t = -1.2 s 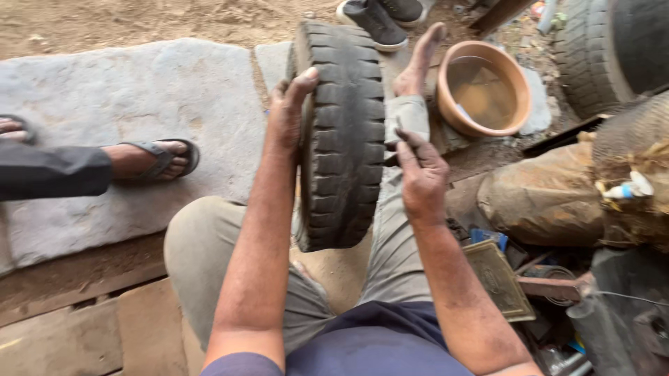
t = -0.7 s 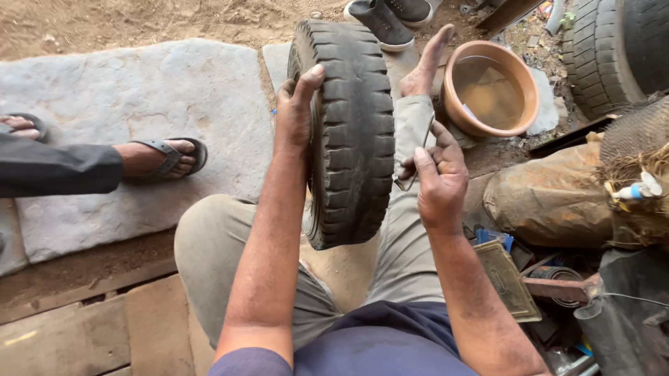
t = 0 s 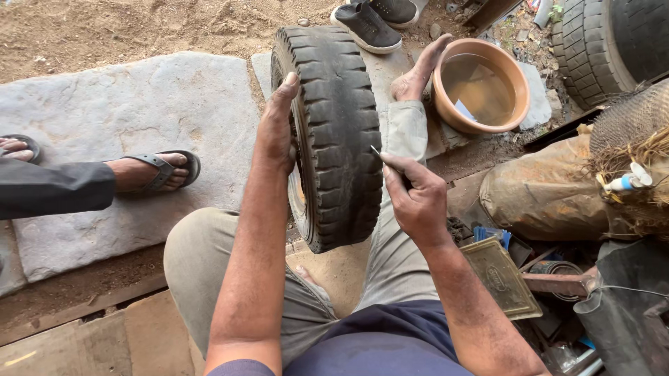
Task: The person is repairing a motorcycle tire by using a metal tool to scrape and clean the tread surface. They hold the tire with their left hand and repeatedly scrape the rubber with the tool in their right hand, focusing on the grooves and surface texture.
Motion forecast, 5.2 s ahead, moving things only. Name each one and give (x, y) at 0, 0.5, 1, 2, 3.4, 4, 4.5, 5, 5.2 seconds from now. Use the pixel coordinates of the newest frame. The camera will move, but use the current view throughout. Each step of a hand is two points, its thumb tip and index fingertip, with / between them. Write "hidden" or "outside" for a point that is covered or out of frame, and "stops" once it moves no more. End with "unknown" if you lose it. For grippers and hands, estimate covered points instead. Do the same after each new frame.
small black tire on wheel rim: (329, 138) (323, 124) (323, 120) (325, 119) (317, 112) (316, 110) (317, 107) stops
thin metal scraping tool: (384, 159) (398, 141) (383, 147) (392, 142) (341, 156) (343, 159) (342, 179) (366, 158) (376, 151)
left hand: (290, 77)/(297, 77) (314, 92)/(291, 86) (314, 88)/(291, 89) (316, 84)/(288, 89) (318, 99)/(299, 89) (318, 94)/(282, 91) stops
right hand: (384, 169)/(381, 155) (397, 147)/(394, 133) (384, 155)/(380, 142) (391, 153)/(392, 134) (345, 167)/(342, 152) (352, 173)/(345, 155) (347, 191)/(341, 174) (374, 172)/(367, 154) (378, 167)/(376, 151)

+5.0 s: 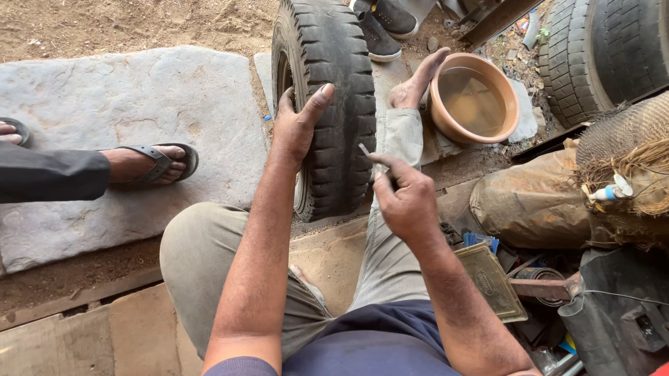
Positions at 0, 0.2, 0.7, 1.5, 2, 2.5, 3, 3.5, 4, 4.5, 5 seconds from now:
small black tire on wheel rim: (326, 107) (324, 107) (323, 106) (326, 106) (330, 149) (329, 152) (334, 153) (333, 148) (330, 139) (320, 132) (326, 128)
thin metal scraping tool: (372, 160) (382, 154) (366, 152) (374, 153) (382, 144) (391, 134) (385, 122) (385, 109) (411, 117) (363, 156) (355, 168)
left hand: (329, 93)/(292, 89) (328, 94)/(293, 89) (320, 101)/(292, 89) (315, 101)/(318, 105) (302, 84)/(293, 97) (314, 92)/(301, 89) (333, 106)/(311, 92) (337, 125)/(292, 102) (326, 100)/(297, 102) (309, 91)/(307, 95) (292, 87)/(309, 97)
right hand: (379, 174)/(372, 156) (383, 169)/(382, 154) (368, 161)/(367, 153) (369, 153)/(358, 150) (393, 135)/(370, 132) (398, 135)/(378, 131) (392, 134)/(376, 143) (388, 121)/(378, 140) (403, 142)/(401, 122) (379, 167)/(373, 157) (367, 179)/(361, 167)

